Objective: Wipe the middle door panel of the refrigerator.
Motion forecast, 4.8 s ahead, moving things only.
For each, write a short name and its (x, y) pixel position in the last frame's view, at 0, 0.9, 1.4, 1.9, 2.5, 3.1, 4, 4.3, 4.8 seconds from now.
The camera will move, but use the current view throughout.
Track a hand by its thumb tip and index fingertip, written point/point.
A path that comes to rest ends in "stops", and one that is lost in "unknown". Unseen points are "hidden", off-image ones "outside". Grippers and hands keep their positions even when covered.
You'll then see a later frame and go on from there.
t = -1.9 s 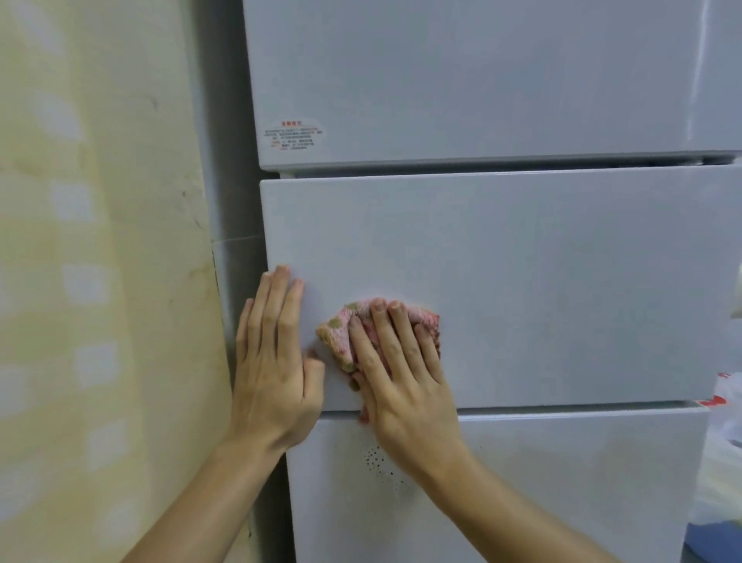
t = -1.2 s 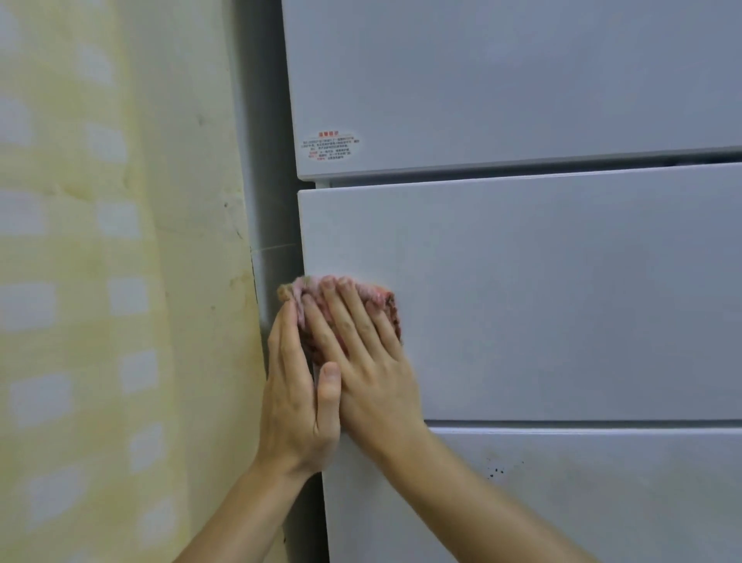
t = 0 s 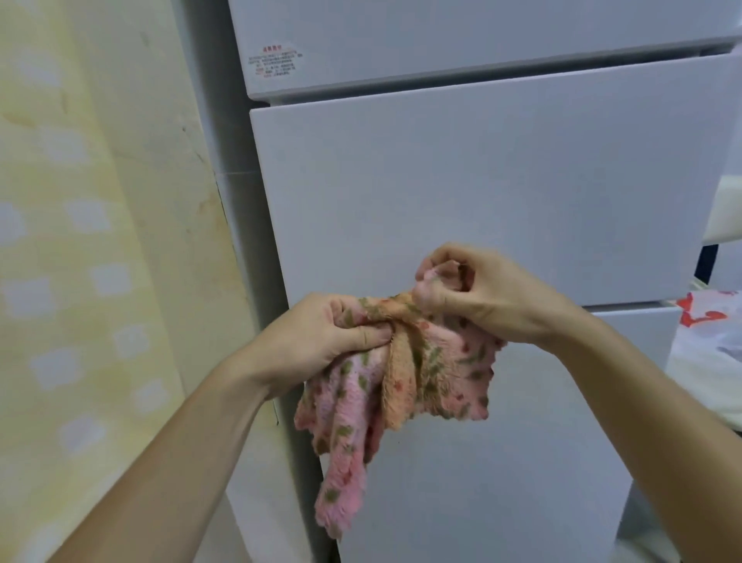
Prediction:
pink floral cleaning cloth: (388, 369) (400, 378) (395, 354) (394, 323) (406, 308) (385, 265) (308, 186) (316, 274) (313, 247)
left hand: (392, 336)/(403, 331) (403, 366)/(366, 378) (395, 273)/(415, 300) (367, 261)/(366, 304) (359, 260)/(345, 262) (367, 231)/(388, 239) (235, 205)/(193, 158) (238, 222)/(197, 158) (219, 215)/(197, 164)
right hand: (409, 290)/(420, 284) (481, 265)/(507, 302) (484, 253)/(487, 356) (437, 281)/(460, 288) (451, 256)/(450, 283) (390, 268)/(388, 226) (276, 221)/(283, 162) (290, 304)/(286, 249) (279, 269)/(286, 213)

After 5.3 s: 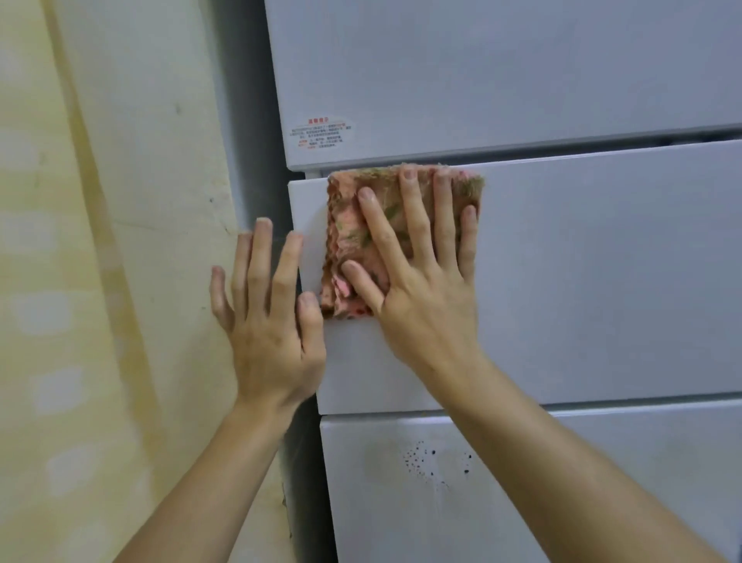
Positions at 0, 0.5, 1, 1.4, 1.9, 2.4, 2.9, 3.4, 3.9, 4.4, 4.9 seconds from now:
pink floral cleaning cloth: (398, 236) (457, 339) (497, 326) (547, 215) (560, 377) (613, 212) (643, 341) (702, 302) outside outside outside
left hand: (298, 288)/(285, 232) (340, 320)/(330, 265) (384, 303)/(366, 249) (405, 308)/(388, 246) (425, 317)/(411, 252) (458, 317)/(439, 253) (467, 315)/(449, 248) (472, 313)/(454, 251) (470, 314)/(451, 252) stops
right hand: (354, 256)/(378, 192) (421, 359)/(432, 303) (468, 332)/(477, 282) (528, 231)/(526, 173) (535, 395)/(536, 344) (570, 222)/(616, 159) (612, 343)/(624, 290) (690, 307)/(713, 257) outside (741, 341)/outside (722, 215)/outside

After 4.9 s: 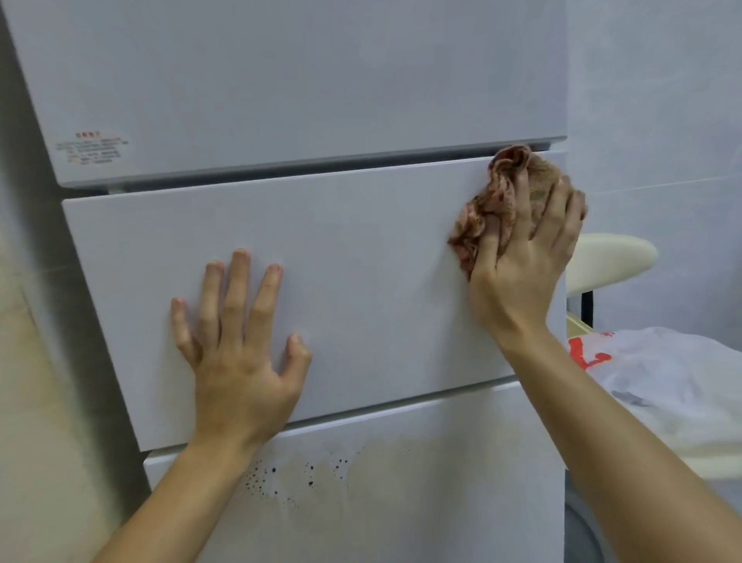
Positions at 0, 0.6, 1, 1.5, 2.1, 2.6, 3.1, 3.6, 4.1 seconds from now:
pink floral cleaning cloth: (515, 209) (458, 182) (180, 216) (529, 191) (274, 194) (125, 226) (235, 416) (503, 374) (525, 307)
left hand: (289, 330)/(265, 264) (269, 335)/(255, 270) (177, 338)/(127, 283) (179, 339)/(138, 283) (181, 342)/(139, 285) (136, 360)/(106, 314) (175, 406)/(128, 357) (260, 402)/(217, 352) (240, 408)/(187, 357)
right hand: (495, 219)/(523, 176) (450, 189)/(489, 146) (165, 231)/(175, 175) (524, 182)/(582, 145) (251, 206)/(287, 151) (111, 243)/(93, 187) (250, 438)/(212, 391) (495, 380)/(498, 330) (510, 312)/(558, 284)

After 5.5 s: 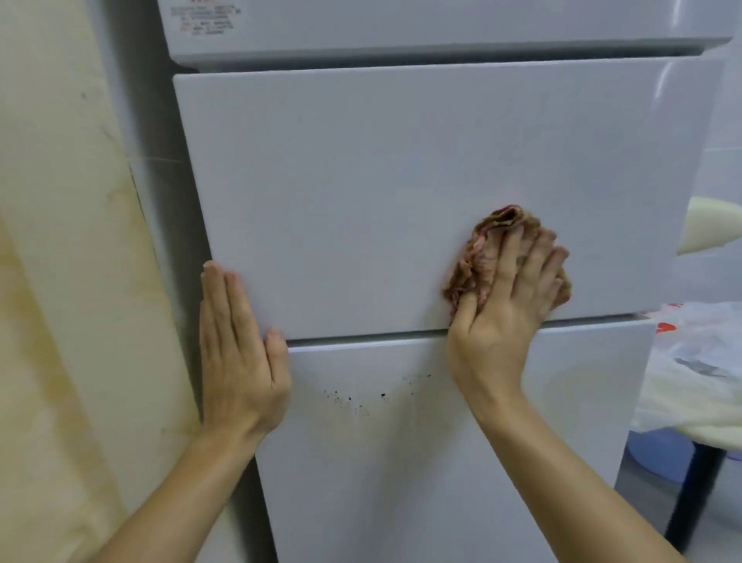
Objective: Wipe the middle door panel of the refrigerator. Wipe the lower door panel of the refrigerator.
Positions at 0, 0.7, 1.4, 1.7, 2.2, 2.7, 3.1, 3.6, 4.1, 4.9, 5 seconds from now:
pink floral cleaning cloth: (503, 265) (297, 425) (265, 366) (292, 473) (292, 424) (300, 510) (302, 410) (310, 489) (317, 388) (353, 471) (346, 425)
left hand: (267, 325)/(220, 272) (206, 386)/(165, 347) (209, 406)/(168, 375) (202, 407)/(170, 377) (201, 408)/(169, 378) (199, 409)/(167, 378) (200, 411)/(166, 381) (209, 424)/(187, 384) (251, 427)/(233, 384) (270, 433)/(238, 392) (268, 433)/(237, 393)
right hand: (478, 288)/(526, 232) (275, 448)/(279, 402) (242, 378)/(249, 335) (280, 489)/(274, 449) (287, 427)/(290, 384) (298, 522)/(289, 485) (319, 434)/(309, 380) (313, 508)/(295, 468) (326, 408)/(308, 358) (373, 478)/(334, 446) (357, 425)/(334, 400)

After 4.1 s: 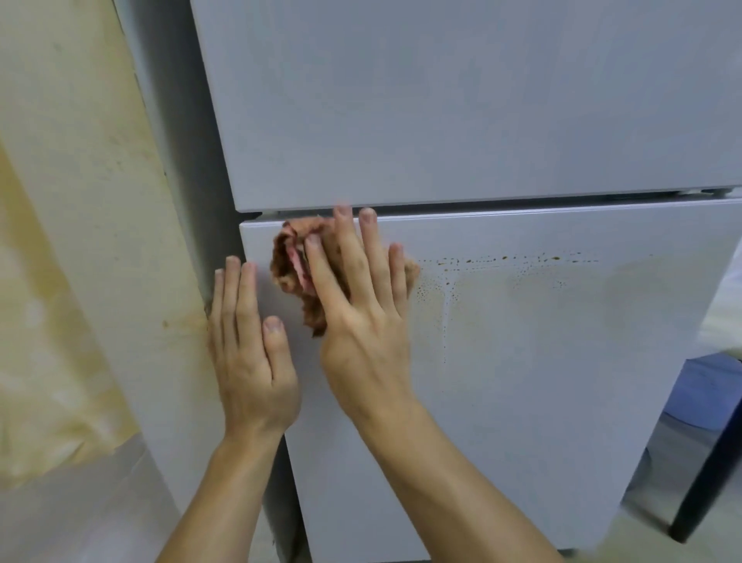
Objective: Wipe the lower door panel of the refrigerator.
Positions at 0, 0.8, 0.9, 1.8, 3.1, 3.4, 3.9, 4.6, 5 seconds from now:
pink floral cleaning cloth: (339, 269) (377, 372) (371, 317) (405, 250) (445, 375) (472, 263) (489, 364) (519, 368) (569, 268)
left hand: (263, 316)/(242, 268) (284, 327)/(248, 279) (283, 328)/(246, 280) (305, 338)/(278, 292) (342, 336)/(318, 281) (358, 337)/(345, 281) (394, 342)/(391, 281) (424, 345)/(420, 283) (435, 348)/(427, 286)
right hand: (349, 293)/(329, 234) (400, 379)/(356, 346) (383, 319)/(358, 287) (424, 273)/(397, 224) (455, 383)/(431, 358) (495, 287)/(466, 244) (485, 364)/(479, 345) (522, 381)/(512, 359) (578, 295)/(561, 254)

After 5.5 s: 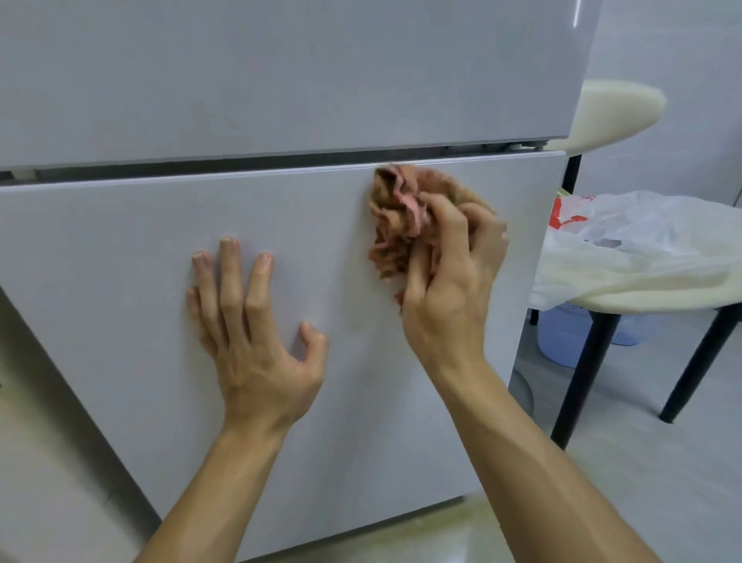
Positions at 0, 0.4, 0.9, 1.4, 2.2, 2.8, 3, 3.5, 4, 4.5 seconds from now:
pink floral cleaning cloth: (427, 221) (431, 351) (456, 212) (466, 302) (490, 272) (512, 245) (499, 327) (525, 218) (520, 298) (523, 295)
left hand: (299, 318)/(254, 253) (323, 305)/(277, 248) (330, 305)/(284, 247) (323, 304)/(280, 249) (343, 306)/(320, 242) stops
right hand: (428, 250)/(423, 208) (427, 368)/(424, 341) (459, 239)/(449, 202) (462, 316)/(457, 283) (482, 293)/(487, 248) (504, 272)/(530, 229) (490, 340)/(539, 300) (520, 227)/(545, 199) (514, 296)/(514, 288) (515, 297)/(525, 282)

